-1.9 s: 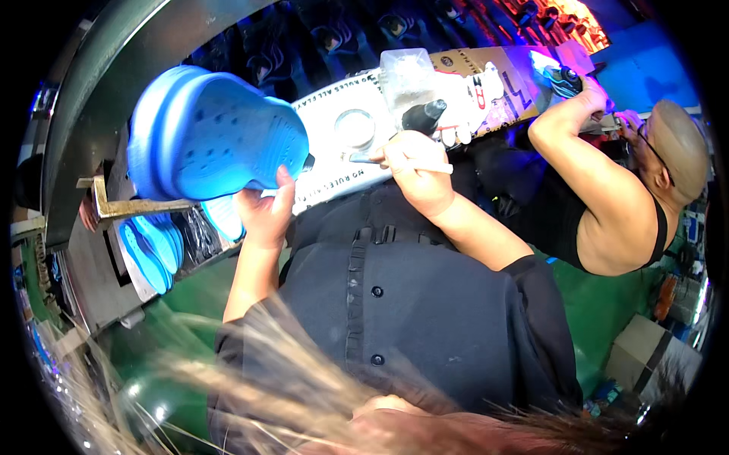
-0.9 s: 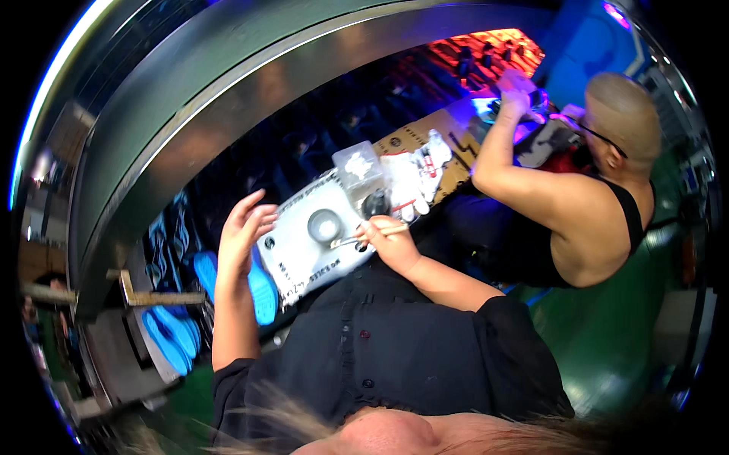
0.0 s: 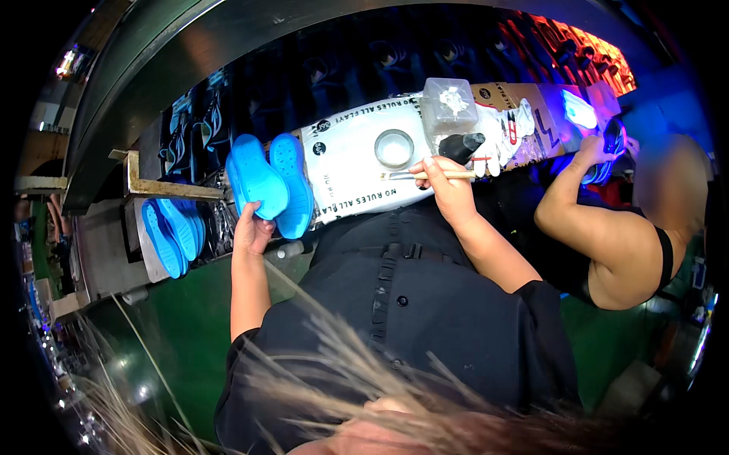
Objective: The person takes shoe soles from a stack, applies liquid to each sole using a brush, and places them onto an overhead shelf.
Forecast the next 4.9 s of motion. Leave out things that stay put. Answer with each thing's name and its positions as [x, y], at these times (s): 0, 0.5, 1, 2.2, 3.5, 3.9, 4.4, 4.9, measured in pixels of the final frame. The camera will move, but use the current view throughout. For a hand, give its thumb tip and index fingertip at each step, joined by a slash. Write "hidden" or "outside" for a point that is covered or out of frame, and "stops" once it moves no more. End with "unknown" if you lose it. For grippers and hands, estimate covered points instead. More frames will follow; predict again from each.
wooden-handled brush: [431, 175] [413, 189] [412, 191] [404, 198] [452, 177] [452, 182] [455, 177] [442, 177]
blue shoe sole: [256, 177] [320, 130] [320, 127] [292, 125] [361, 91] hidden hidden hidden
blue shoe sole: [293, 188] [293, 188] [293, 188] [293, 188] [293, 188] [293, 188] [293, 188] [287, 170]
left hand: [257, 202]/[260, 196] [323, 184]/[307, 165] [329, 191]/[319, 174] [330, 184]/[318, 169] [327, 184]/[329, 134] outside [292, 200]/[290, 199] [280, 200]/[293, 201]
right hand: [428, 160]/[414, 171] [400, 180]/[395, 184] [404, 183]/[400, 185] [394, 194]/[392, 194] [448, 166]/[440, 171] [451, 169]/[438, 176] [451, 163]/[438, 173] [437, 163]/[425, 174]

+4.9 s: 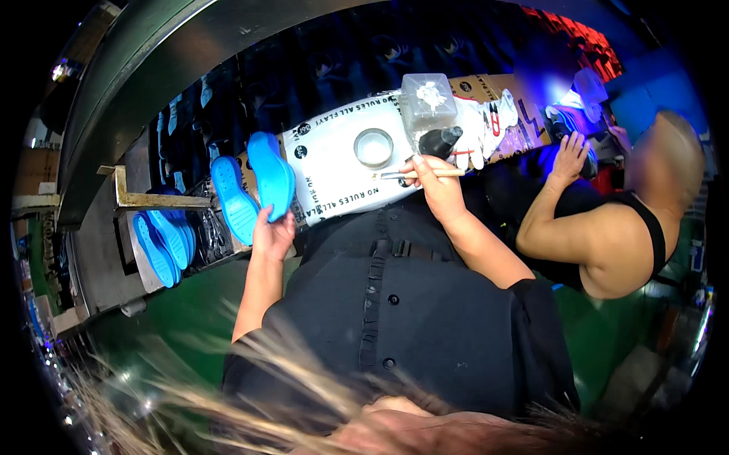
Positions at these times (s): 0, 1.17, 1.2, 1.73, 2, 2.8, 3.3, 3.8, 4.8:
wooden-handled brush: [421, 174] [411, 188] [411, 189] [395, 200] [397, 202] [396, 197] [418, 191] [430, 186] [450, 173]
blue shoe sole: [271, 175] [264, 118] [264, 118] [258, 132] [258, 139] [248, 134] [252, 124] [242, 108] hidden
left hand: [266, 205]/[278, 205] [322, 184]/[310, 168] [322, 184]/[311, 168] [322, 188]/[314, 173] [323, 187]/[314, 172] [320, 182]/[311, 168] [320, 184]/[310, 167] [312, 178]/[292, 155] [306, 107]/[307, 97]
right hand: [416, 161]/[404, 172] [397, 179]/[394, 185] [397, 179]/[395, 185] [384, 195]/[385, 197] [383, 197]/[385, 198] [386, 191]/[381, 194] [402, 181]/[395, 188] [416, 172]/[411, 177] [444, 160]/[430, 169]

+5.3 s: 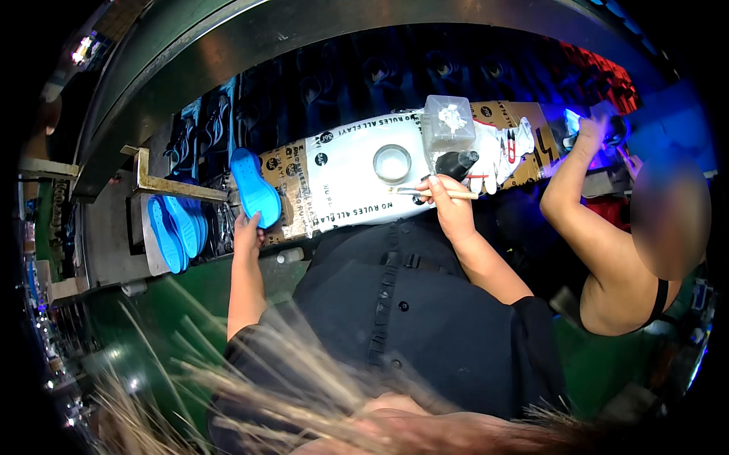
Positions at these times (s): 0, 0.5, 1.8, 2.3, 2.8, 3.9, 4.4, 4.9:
wooden-handled brush: [435, 193] [433, 188] [409, 217] [415, 214] [414, 208] [448, 198] [451, 203] [465, 196]
blue shoe sole: [255, 189] [268, 153] [300, 144] [287, 136] [287, 128] [277, 111] hidden hidden
left hand: [255, 215]/[252, 215] [305, 195]/[286, 178] [340, 201]/[329, 180] [339, 194]/[321, 171] [336, 189]/[315, 167] [321, 189]/[296, 156] outside [271, 190]/[276, 181]
right hand: [431, 179]/[419, 189] [434, 172]/[417, 184] [398, 214]/[399, 214] [403, 209]/[400, 210] [405, 200]/[399, 204] [433, 183]/[424, 190] [448, 191]/[436, 196] [464, 181]/[451, 188]

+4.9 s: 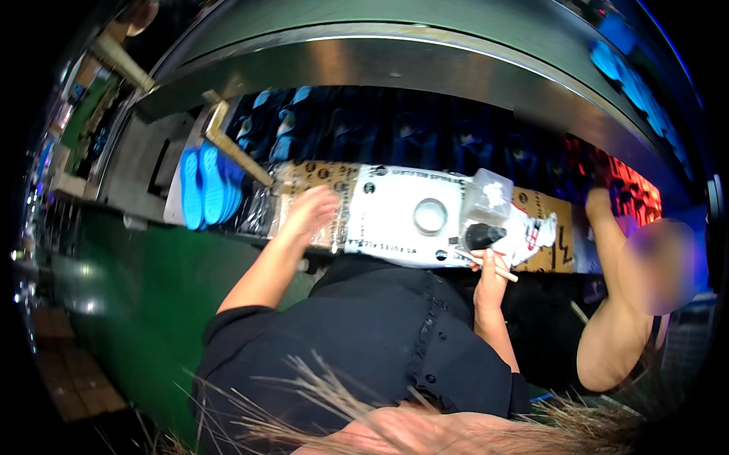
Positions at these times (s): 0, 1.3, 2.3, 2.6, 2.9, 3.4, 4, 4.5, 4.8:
wooden-handled brush: [484, 264] [455, 240] [451, 223] [467, 230] [457, 241] [429, 246] [437, 248] [419, 257] [433, 255]
stack of blue shoe soles: [220, 184] [299, 215] [331, 197] stops
blue shoe sole: [213, 184] [287, 213] [326, 199] [355, 178] [375, 152] [389, 162] [387, 170] [376, 181] [376, 176]
left hand: [319, 197]/[325, 191] [278, 261]/[280, 251] [294, 226]/[303, 216] [338, 227]/[336, 205] [369, 213]/[359, 185] [375, 222]/[370, 202] [372, 226]/[369, 209] stops
right hand: [487, 251]/[474, 253] [460, 227]/[446, 231] [443, 216]/[442, 218] [469, 219]/[455, 220] [463, 229]/[446, 231] [425, 238]/[421, 240] [429, 239]/[427, 240] [408, 251]/[412, 251] [425, 247]/[422, 248]

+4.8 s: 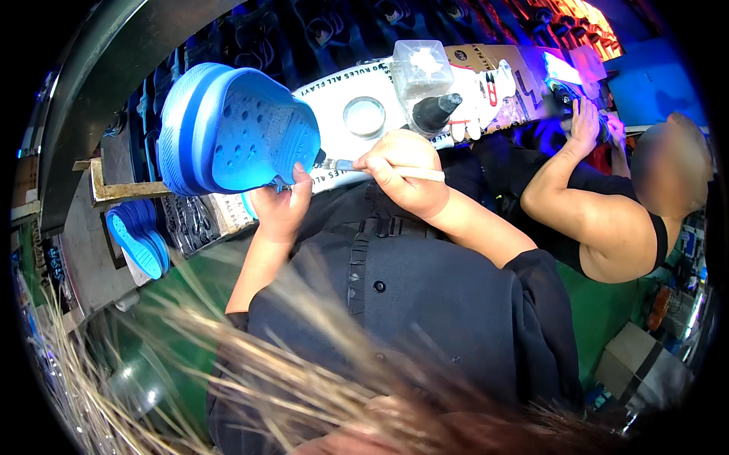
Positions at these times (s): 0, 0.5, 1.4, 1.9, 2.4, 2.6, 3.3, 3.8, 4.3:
wooden-handled brush: [383, 169] [381, 165] [435, 148] [442, 145] [405, 137] [402, 137] [390, 141] [407, 145] [413, 146]
stack of blue shoe soles: [137, 239] [137, 239] [137, 239] [137, 239] [137, 239] [137, 244] [189, 254] [198, 189] [209, 195]
blue shoe sole: [239, 131] [257, 105] outside hidden hidden hidden hidden hidden hidden
blue shoe sole: [132, 242] [132, 242] [132, 242] [132, 242] [132, 242] [135, 247] [187, 260] [200, 189] [202, 190]
left hand: [299, 170]/[285, 151] [305, 167]/[290, 154] outside [277, 121]/[285, 100] [157, 282]/[167, 286] [159, 268]/[165, 267] [219, 290]/[208, 274] [222, 228]/[207, 224] [200, 219]/[197, 212]
right hand: [367, 166]/[366, 167] [366, 159]/[367, 162] [436, 133]/[420, 142] [436, 129]/[424, 138] [405, 121]/[393, 133] [403, 121]/[391, 133] [387, 125]/[376, 140] [404, 129]/[391, 143] [409, 127]/[395, 141]

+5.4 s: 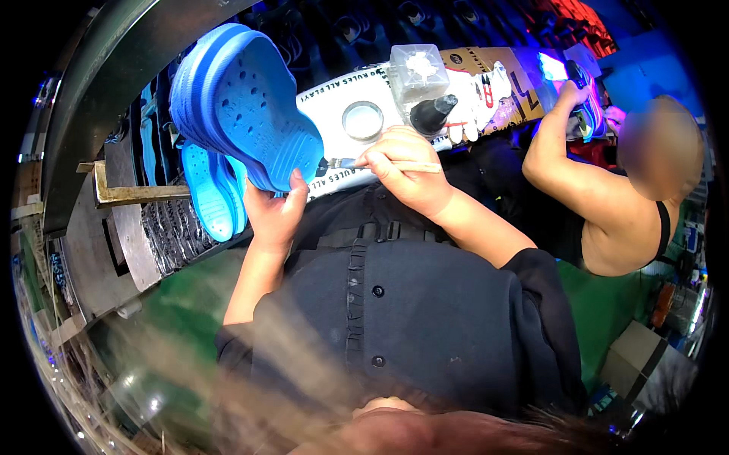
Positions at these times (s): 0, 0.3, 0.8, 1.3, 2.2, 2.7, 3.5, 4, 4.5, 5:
wooden-handled brush: [383, 165] [378, 166] [383, 167] [377, 174] [382, 173] [430, 144] [442, 147] [417, 141] [394, 120] [387, 116]
blue shoe sole: [245, 108] [247, 106] [249, 108] [243, 118] [243, 103] [222, 76] hidden hidden hidden hidden
left hand: [298, 174]/[277, 155] [299, 174]/[281, 156] [303, 172]/[286, 156] [302, 171]/[285, 158] [302, 168]/[283, 154] [280, 151]/[245, 124] outside [234, 192]/[221, 178] [230, 198]/[226, 190] [243, 203]/[251, 189]
right hand: [369, 160]/[369, 165] [361, 162]/[366, 165] [368, 165]/[373, 165] [360, 172]/[364, 173] [369, 167]/[367, 168] [422, 127]/[407, 130] [441, 130]/[424, 141] [416, 124]/[401, 137] [378, 116]/[376, 118] [373, 114]/[373, 115]

